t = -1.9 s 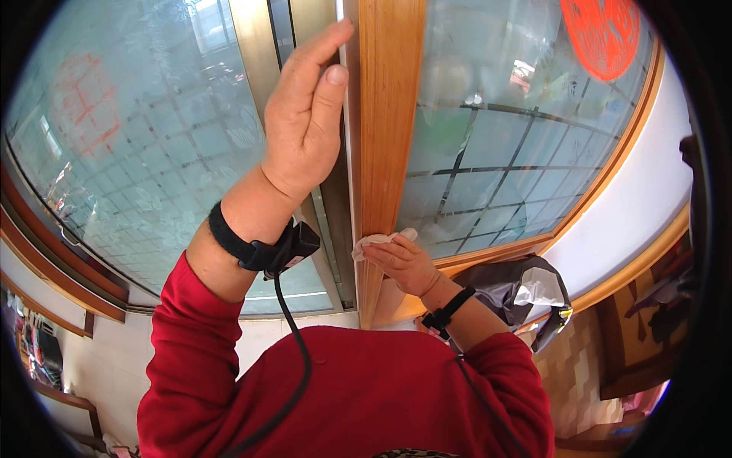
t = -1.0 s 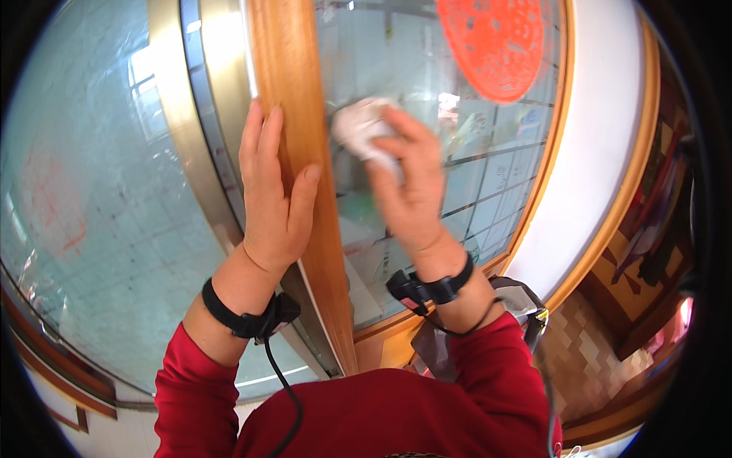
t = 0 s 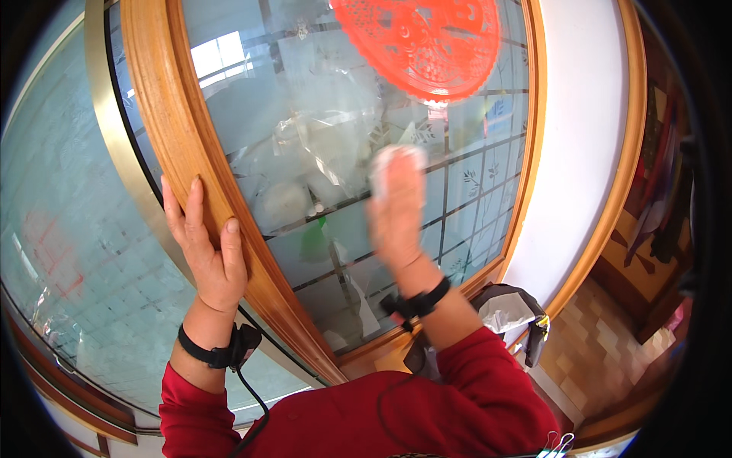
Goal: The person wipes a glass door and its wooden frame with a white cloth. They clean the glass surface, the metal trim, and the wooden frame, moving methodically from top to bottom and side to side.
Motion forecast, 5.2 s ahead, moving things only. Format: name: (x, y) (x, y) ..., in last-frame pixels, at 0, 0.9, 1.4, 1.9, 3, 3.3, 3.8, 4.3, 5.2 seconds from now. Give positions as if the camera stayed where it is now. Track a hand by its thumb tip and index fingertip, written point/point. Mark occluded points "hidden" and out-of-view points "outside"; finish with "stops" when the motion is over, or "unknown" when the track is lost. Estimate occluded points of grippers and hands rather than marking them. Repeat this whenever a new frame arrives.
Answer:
white cloth: (397, 166) (344, 271) (317, 322) (256, 323) (230, 216) (213, 192) (194, 156) (253, 264) (223, 180)
left hand: (226, 219)/(196, 178) (181, 252)/(150, 215) (201, 307)/(183, 276) (234, 335)/(237, 286) (246, 234)/(224, 196) (230, 217)/(205, 172) (215, 187)/(187, 138) (270, 285)/(249, 244) (249, 218)/(207, 162)
right hand: (380, 199)/(397, 161) (213, 136)/(182, 121) (326, 336)/(308, 333) (270, 306)/(260, 292) (322, 105)/(311, 69) (319, 110)/(307, 72) (317, 111)/(305, 75) (325, 106)/(313, 69) (331, 113)/(320, 74)

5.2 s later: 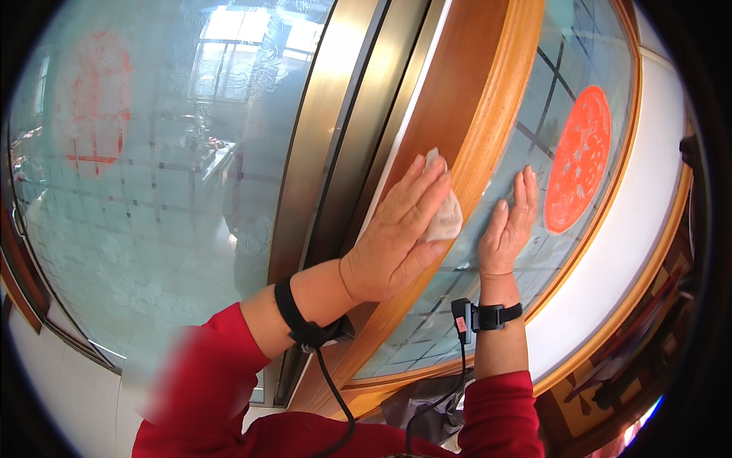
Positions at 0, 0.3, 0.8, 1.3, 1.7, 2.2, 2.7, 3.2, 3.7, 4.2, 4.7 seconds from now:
white cloth: (440, 204) (455, 146) (404, 235) (361, 270) (379, 251) (461, 41) (473, 56) (481, 108) (369, 255) hidden hidden
left hand: (435, 246)/(443, 180) (451, 186)/(458, 114) (406, 270)/(406, 207) (364, 291)/(364, 251) (385, 282)/(382, 233) (462, 51)/(453, 32) (485, 75)/(472, 33) (483, 147)/(483, 82) (354, 266)/(378, 246) (237, 402)/(243, 408) (219, 417)/(221, 420)
right hand: (506, 201)/(520, 173) (496, 201)/(512, 174) (491, 200)/(508, 172) (500, 205)/(515, 177) (506, 206)/(520, 179) (499, 209)/(515, 180) (498, 210)/(514, 181) (499, 212)/(515, 182) (499, 209)/(514, 180) (506, 227)/(517, 199) outside

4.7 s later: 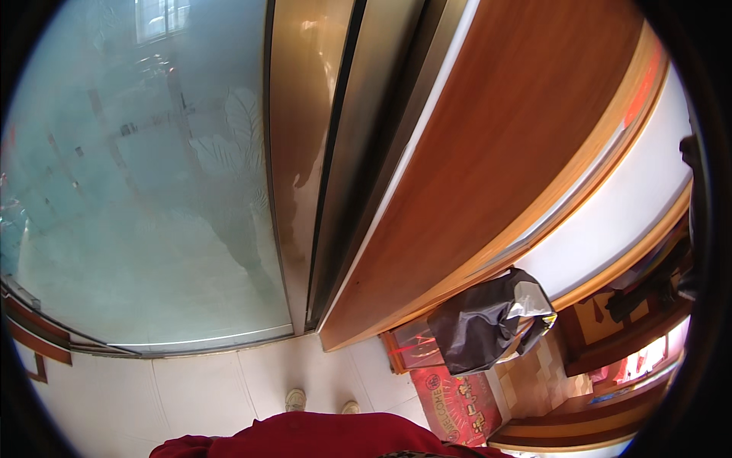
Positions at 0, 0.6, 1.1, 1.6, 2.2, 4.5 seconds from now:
white cloth: hidden hidden hidden (300, 312) (471, 75) (380, 271)
left hand: (254, 378)/(256, 379) (201, 406)/(201, 406) (240, 400)/(238, 400) (295, 321)/(292, 311) (486, 91)/(484, 18) (378, 281)/(384, 256)
right hand: (387, 418)/(386, 416) (366, 397)/(365, 397) (359, 423)/(359, 424) (387, 369)/(386, 366) (453, 305)/(459, 298) (408, 309)/(461, 270)

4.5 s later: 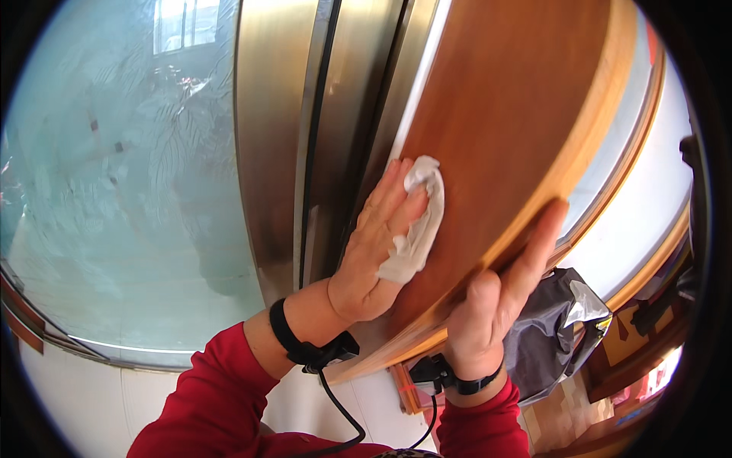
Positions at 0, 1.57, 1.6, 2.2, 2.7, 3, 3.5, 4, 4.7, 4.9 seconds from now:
white cloth: (417, 220) (445, 193) (450, 166) (435, 123) (528, 108) (424, 258) (450, 98) (378, 264) (524, 82) (480, 208)
left hand: (413, 245)/(426, 186) (444, 228)/(462, 161) (450, 209)/(466, 140) (444, 162)/(445, 91) (511, 165)/(534, 88) (425, 286)/(443, 235) (454, 145)/(459, 83) (384, 286)/(385, 246) (524, 139)/(541, 66) (460, 245)/(504, 204)
right hand: (481, 276)/(554, 201) (448, 256)/(507, 219) (443, 263)/(504, 229) (440, 255)/(497, 232) (439, 252)/(491, 229) (457, 260)/(496, 227) (459, 261)/(495, 228) (458, 265)/(498, 232) (448, 262)/(489, 234) (457, 262)/(495, 234)

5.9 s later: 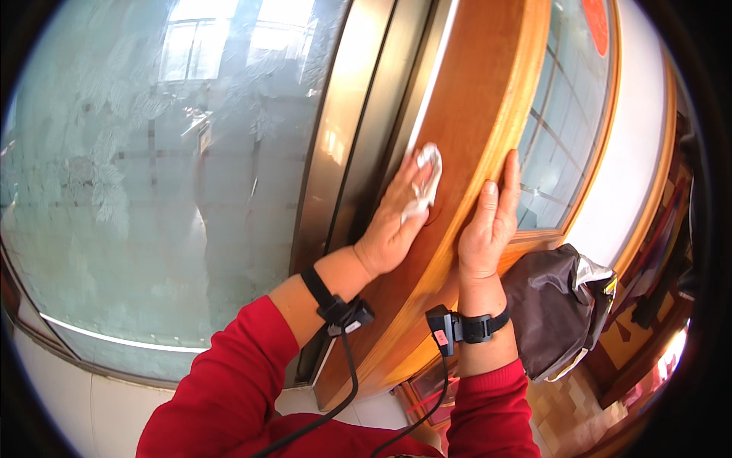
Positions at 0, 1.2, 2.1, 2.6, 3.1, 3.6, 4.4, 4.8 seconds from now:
white cloth: (424, 181) (445, 224) (377, 279) (447, 202) (486, 147) (481, 189) (430, 256) (383, 338)
left hand: (424, 209)/(432, 167) (440, 256)/(455, 209) (382, 300)/(383, 264) (445, 230)/(456, 181) (478, 180)/(498, 128) (460, 214)/(488, 163) (426, 282)/(458, 252) (369, 352)/(404, 335)
right hand: (491, 184)/(512, 153) (487, 184)/(506, 153) (496, 182)/(513, 152) (477, 199)/(498, 165) (472, 208)/(496, 177) (472, 220)/(489, 195) (467, 263)/(467, 254) (485, 249)/(494, 233)

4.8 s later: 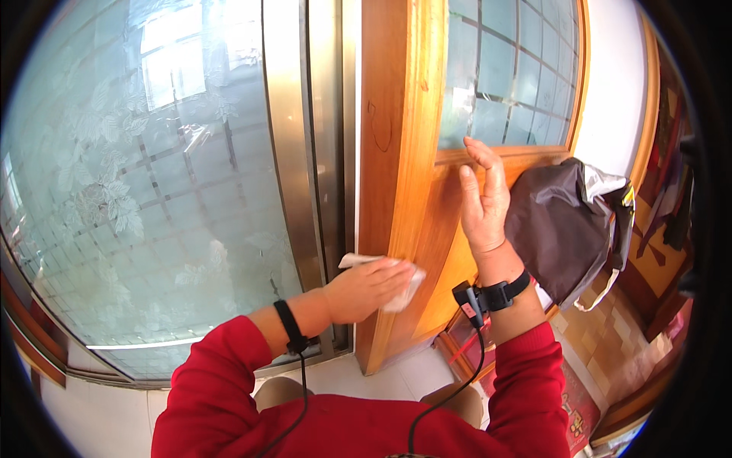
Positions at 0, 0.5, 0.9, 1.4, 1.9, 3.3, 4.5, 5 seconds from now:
white cloth: (391, 282) (380, 156) (368, 264) (409, 165) (380, 297) (386, 210) (398, 256) (501, 171)
left hand: (381, 299)/(411, 275) (388, 179)/(379, 136) (379, 280)/(366, 248) (417, 200)/(405, 145) (388, 314)/(379, 282) (357, 203)/(390, 179) (421, 48)/(425, 8) (417, 50)/(425, 13)
right hand: (465, 167)/(469, 149) (451, 166)/(446, 148) (452, 170)/(446, 155) (448, 173)/(444, 153) (460, 167)/(454, 145) (439, 172)/(439, 150) (388, 276)/(383, 251) (493, 179)/(500, 162)

